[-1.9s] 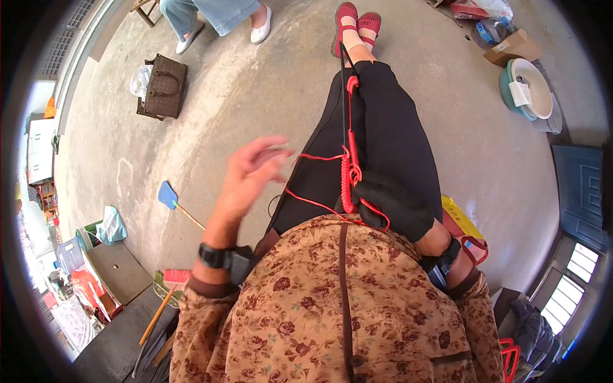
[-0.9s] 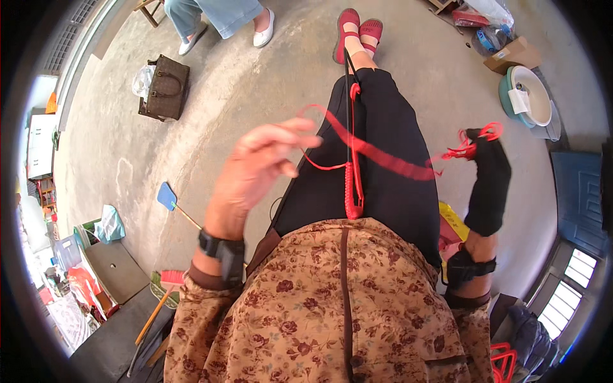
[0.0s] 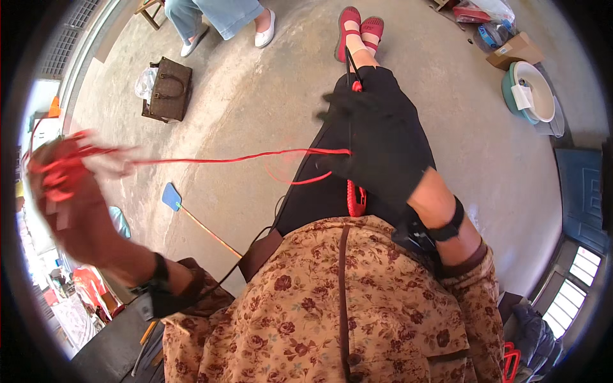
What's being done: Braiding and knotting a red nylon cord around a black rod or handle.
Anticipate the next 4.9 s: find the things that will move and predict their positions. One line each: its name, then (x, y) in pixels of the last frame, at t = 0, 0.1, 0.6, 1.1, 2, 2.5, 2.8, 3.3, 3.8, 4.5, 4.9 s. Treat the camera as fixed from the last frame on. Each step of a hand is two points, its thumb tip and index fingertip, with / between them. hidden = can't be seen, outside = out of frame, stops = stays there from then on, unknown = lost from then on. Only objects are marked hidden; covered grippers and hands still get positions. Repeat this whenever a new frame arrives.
red nylon cord: (144, 162) (142, 148) (280, 155) (252, 151) (319, 152) (352, 161) (425, 143) (360, 196) (344, 208) (341, 213) (348, 230)
right hand: (345, 132)/(346, 95) (333, 139)/(332, 117) (416, 189)/(413, 188) (390, 157)/(388, 152) (394, 148)/(386, 129) (375, 160)/(371, 147) (468, 139)/(456, 120) (353, 217)/(357, 200) (337, 224)/(344, 204) (339, 226)/(344, 209) (343, 242)/(339, 221)

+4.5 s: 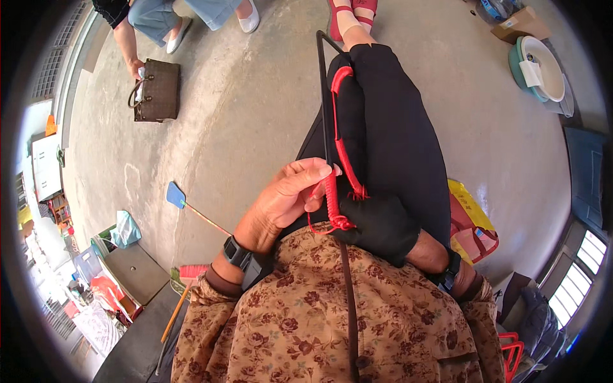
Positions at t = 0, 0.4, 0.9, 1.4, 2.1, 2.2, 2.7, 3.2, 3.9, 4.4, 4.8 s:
red nylon cord: (337, 218) (345, 236) (388, 233) (361, 180) (334, 175) (316, 194) (201, 263) (326, 210) (317, 185) (418, 155) (400, 241)
black metal rod frame: (330, 132) (330, 137) (344, 146) (344, 146) (344, 146) (344, 146) (344, 146) (340, 140) (323, 137) (325, 179) (325, 179)
left hand: (325, 164)/(335, 175) (334, 186)/(336, 194) (286, 248)/(305, 242) (322, 178)/(338, 166) (328, 181)/(335, 175) (298, 173)/(310, 173) (160, 253)/(176, 242) (344, 206)/(330, 187) (324, 193)/(325, 179) (269, 239)/(309, 174) (230, 180)/(276, 171)
right hand: (336, 230)/(342, 211) (341, 246)/(336, 224) (407, 219)/(407, 199) (372, 191)/(364, 174) (359, 192)/(355, 181) (373, 185)/(370, 169) (338, 181)/(329, 164) (425, 247)/(413, 241) (342, 197)/(336, 176) (455, 163)/(447, 144) (411, 232)/(396, 218)

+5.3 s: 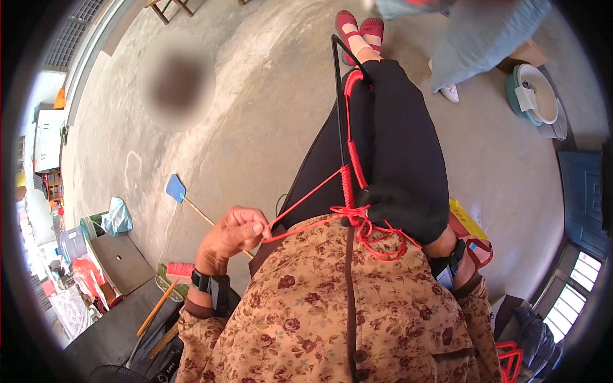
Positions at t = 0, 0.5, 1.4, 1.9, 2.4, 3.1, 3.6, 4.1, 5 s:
red nylon cord: (358, 218) (376, 154) (263, 140) (125, 120) (346, 153) (357, 165) (471, 168) (379, 205) (394, 135)
black metal rod frame: (343, 132) (358, 121) (358, 121) (358, 121) (360, 115) stops
left hand: (261, 221)/(268, 232) (327, 145)/(341, 136) (194, 126)/(220, 116) (63, 162)/(73, 134) (361, 173)/(347, 150) (354, 181)/(354, 172) (334, 139)/(392, 141) (234, 138)/(276, 144) (327, 138)/(343, 132)
right hand: (375, 210)/(360, 202) (390, 162)/(386, 156) (397, 148)/(396, 123) (375, 105)/(356, 100) (440, 176)/(426, 179) (369, 176)/(366, 176) (543, 145)/(528, 131) (406, 181)/(398, 178) (417, 144)/(411, 139)

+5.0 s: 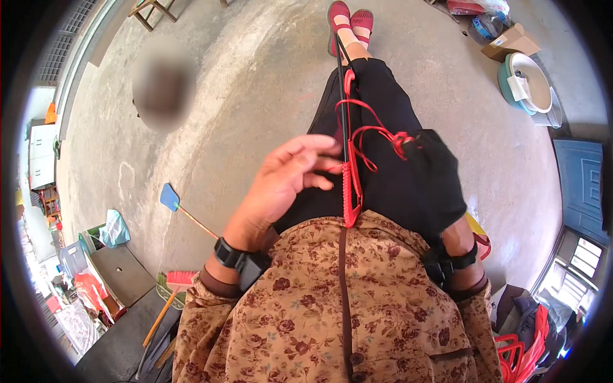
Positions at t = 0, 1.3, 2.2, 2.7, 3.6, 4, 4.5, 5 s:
red nylon cord: (383, 139) (266, 154) (333, 168) (439, 177) (339, 214) (340, 211) (328, 211) (327, 191)
black metal rod frame: (346, 126) (346, 126) (346, 126) (346, 126) (330, 130) (336, 124) (326, 128) (331, 119)
left hand: (311, 149)/(329, 140) (228, 139)/(233, 130) (329, 182)/(330, 175) (309, 150)/(372, 142) (279, 203)/(289, 208) (331, 151)/(333, 159) (315, 161)/(319, 167) (299, 171)/(313, 182)
right hand: (407, 148)/(401, 142) (384, 136)/(376, 131) (355, 180)/(352, 173) (487, 185)/(471, 170) (335, 232)/(348, 211) (337, 230)/(345, 211) (330, 233)/(333, 211) (323, 216)/(337, 196)

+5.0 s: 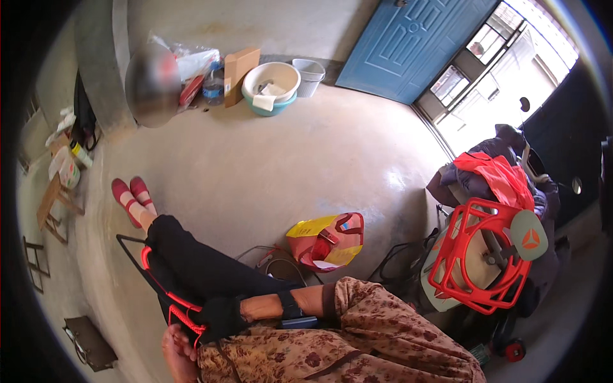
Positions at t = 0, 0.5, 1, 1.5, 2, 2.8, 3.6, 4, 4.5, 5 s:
red nylon cord: (192, 326) (199, 320) (201, 317) (200, 322) stops
black metal rod frame: (156, 287) (158, 277) (160, 275) (157, 284) stops
left hand: (167, 330)/(181, 328) (162, 295)/(182, 289) (163, 293)/(183, 289) (162, 300)/(182, 296) stops
right hand: (206, 340)/(201, 322) (221, 345)/(220, 327) (222, 340)/(217, 325) (223, 340)/(216, 326) (222, 339)/(216, 328) (220, 337)/(216, 327) (218, 336)/(216, 322) stops

